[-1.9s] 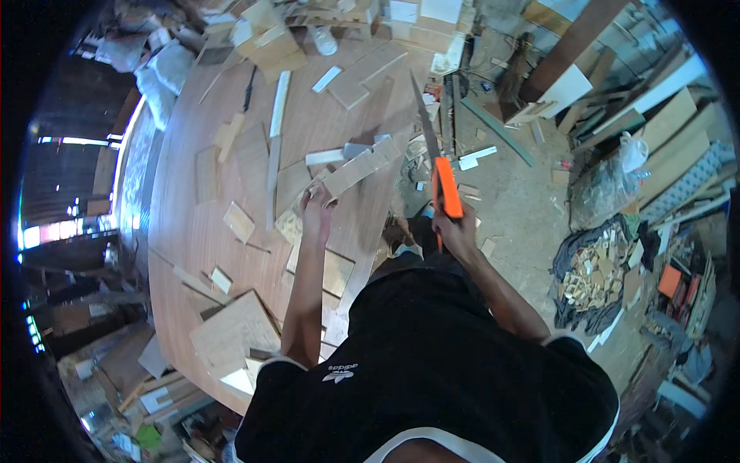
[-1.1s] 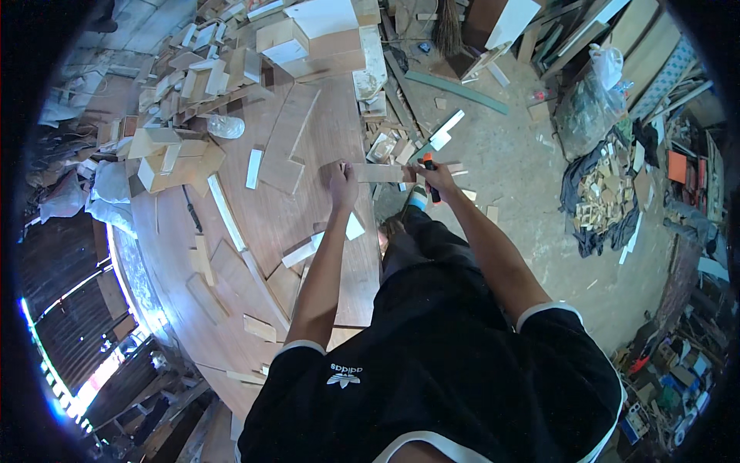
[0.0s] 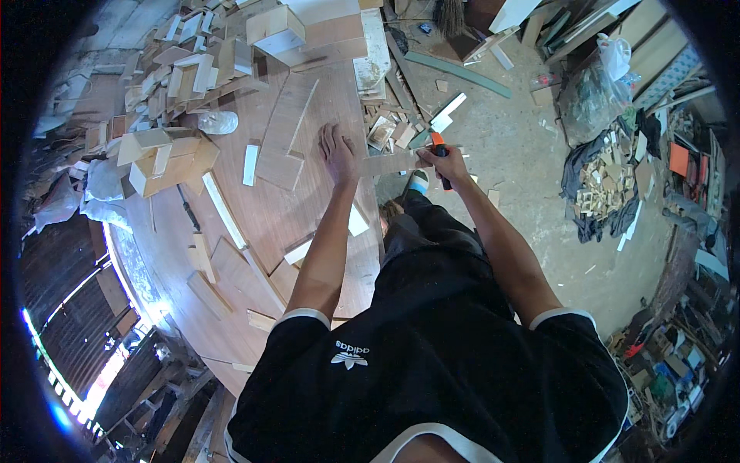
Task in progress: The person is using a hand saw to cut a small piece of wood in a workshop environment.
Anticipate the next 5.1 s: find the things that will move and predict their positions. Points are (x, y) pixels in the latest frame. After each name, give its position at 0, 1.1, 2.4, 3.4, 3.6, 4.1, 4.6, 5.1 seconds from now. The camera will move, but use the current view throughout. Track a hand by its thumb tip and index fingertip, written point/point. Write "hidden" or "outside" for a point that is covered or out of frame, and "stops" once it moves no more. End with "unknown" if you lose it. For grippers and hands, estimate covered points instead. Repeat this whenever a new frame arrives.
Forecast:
hand saw with orange and black handle: (437, 141) (437, 144) (383, 183) (364, 168) (373, 162) (371, 146) (367, 173) (364, 153)
right hand: (420, 152)/(426, 156) (419, 153)/(424, 159) (382, 243)/(385, 227) (359, 228)/(356, 207) (364, 220)/(365, 201) (356, 190)/(365, 185) (356, 229)/(365, 222) (353, 195)/(360, 190)

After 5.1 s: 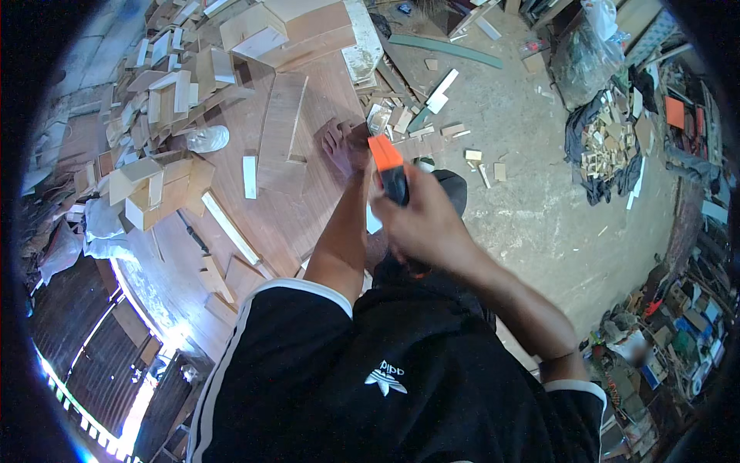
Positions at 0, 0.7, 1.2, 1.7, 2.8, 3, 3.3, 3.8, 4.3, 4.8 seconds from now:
hand saw with orange and black handle: (380, 147) (380, 149) (379, 142) (367, 140) (369, 141) (368, 137) (369, 135) (372, 134) (381, 139) (377, 143)
right hand: (375, 195)/(381, 189) (337, 111)/(344, 117) (344, 110)/(350, 111) (341, 113)/(345, 117) (343, 114)/(346, 121) (340, 113)/(341, 122) (341, 113)/(345, 116) (347, 109)/(354, 111) (349, 111)/(353, 115) (354, 119)/(359, 120)

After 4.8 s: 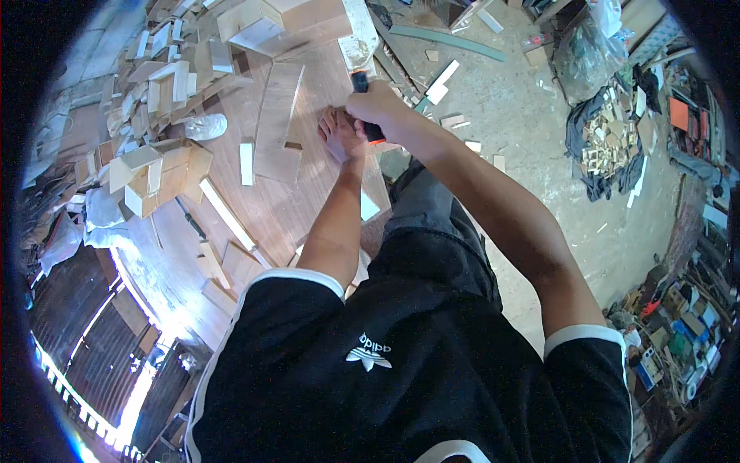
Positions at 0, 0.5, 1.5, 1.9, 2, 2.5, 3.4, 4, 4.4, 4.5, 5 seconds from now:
hand saw with orange and black handle: (372, 130) (365, 74) (440, 121) (411, 138) (404, 139) (388, 116) (358, 145) (357, 155) (359, 156) (357, 160) (365, 126)
small flat plywood strip: hidden hidden (392, 136) (382, 137) (379, 137) (377, 140) hidden hidden hidden hidden hidden
right hand: (349, 106)/(355, 107) (338, 95)/(348, 93) (452, 178)/(457, 164) (424, 183)/(426, 163) (417, 181)/(420, 161) (378, 139)/(383, 127) (327, 107)/(335, 114) (321, 113)/(329, 120) (319, 113)/(331, 121) (318, 115)/(329, 122) (338, 91)/(341, 102)

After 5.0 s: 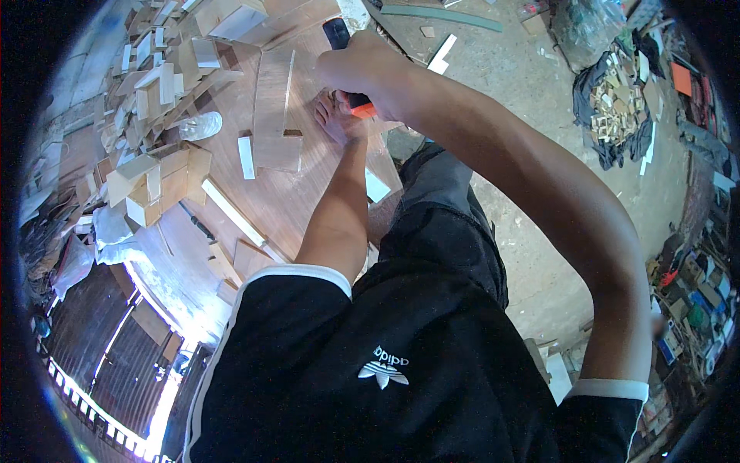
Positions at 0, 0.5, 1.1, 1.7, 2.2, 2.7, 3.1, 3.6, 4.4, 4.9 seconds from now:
hand saw with orange and black handle: (357, 103) (358, 107) (360, 110) (364, 112) (375, 104) (373, 104) (374, 102) (375, 101) stops
small flat plywood strip: hidden hidden hidden (376, 132) (381, 128) (379, 129) (381, 128) (379, 129) (434, 108) (380, 131)
right hand: (323, 71)/(328, 83) (330, 76)/(333, 85) (336, 78)/(340, 82) (342, 81)/(344, 82) (356, 83)/(361, 78) (361, 85)/(365, 78) (363, 86)/(370, 77) (371, 84)/(376, 76) (371, 89)/(376, 86) (379, 95)/(385, 85)

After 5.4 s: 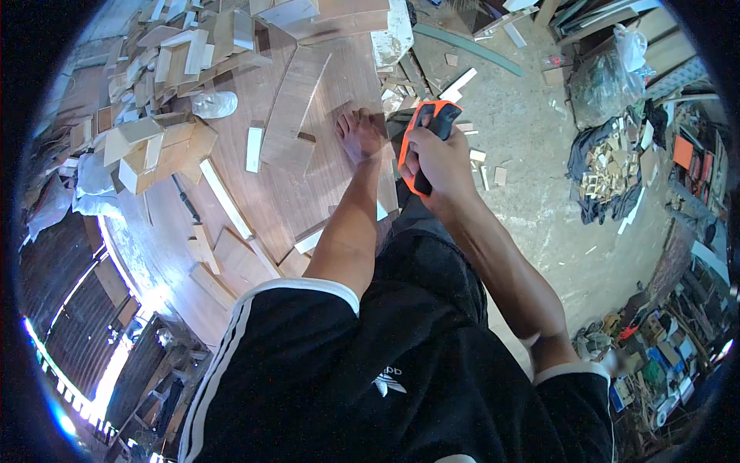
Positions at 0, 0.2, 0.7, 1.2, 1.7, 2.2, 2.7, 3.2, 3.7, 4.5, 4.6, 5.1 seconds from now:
hand saw with orange and black handle: (408, 132) (401, 127) (408, 135) (406, 131) (415, 128) (413, 132) (415, 135) (416, 124) (410, 126) (460, 140) (447, 141) (421, 125)
small flat plywood strip: (390, 152) hidden hidden hidden hidden hidden hidden hidden (389, 149) (407, 141) (403, 142) (395, 146)
right hand: (413, 132)/(421, 127) (404, 121)/(410, 116) (413, 133)/(423, 130) (408, 125)/(414, 120) (415, 105)/(425, 101) (411, 132)/(420, 126) (417, 132)/(427, 126) (410, 109)/(416, 108) (408, 111)/(415, 109) (464, 119)/(478, 126) (451, 119)/(463, 127) (410, 112)/(418, 113)

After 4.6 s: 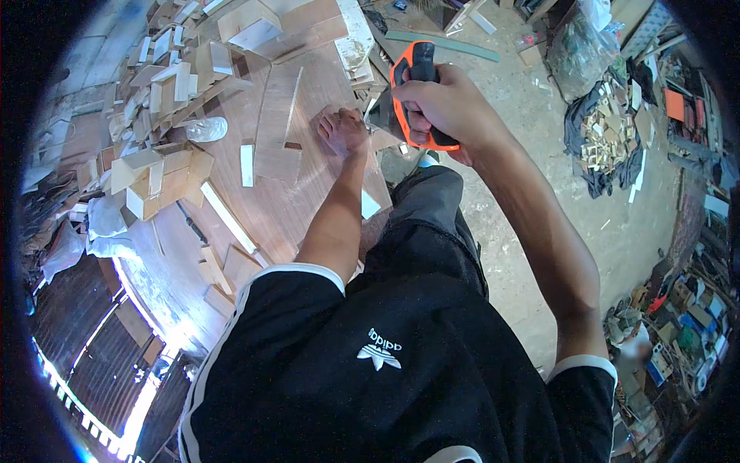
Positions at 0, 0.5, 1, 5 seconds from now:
hand saw with orange and black handle: (398, 108) (379, 105) (397, 100) (348, 131)
right hand: (397, 87)/(410, 91) (366, 95)/(374, 95) (400, 80)/(412, 78) (328, 106)/(336, 113)

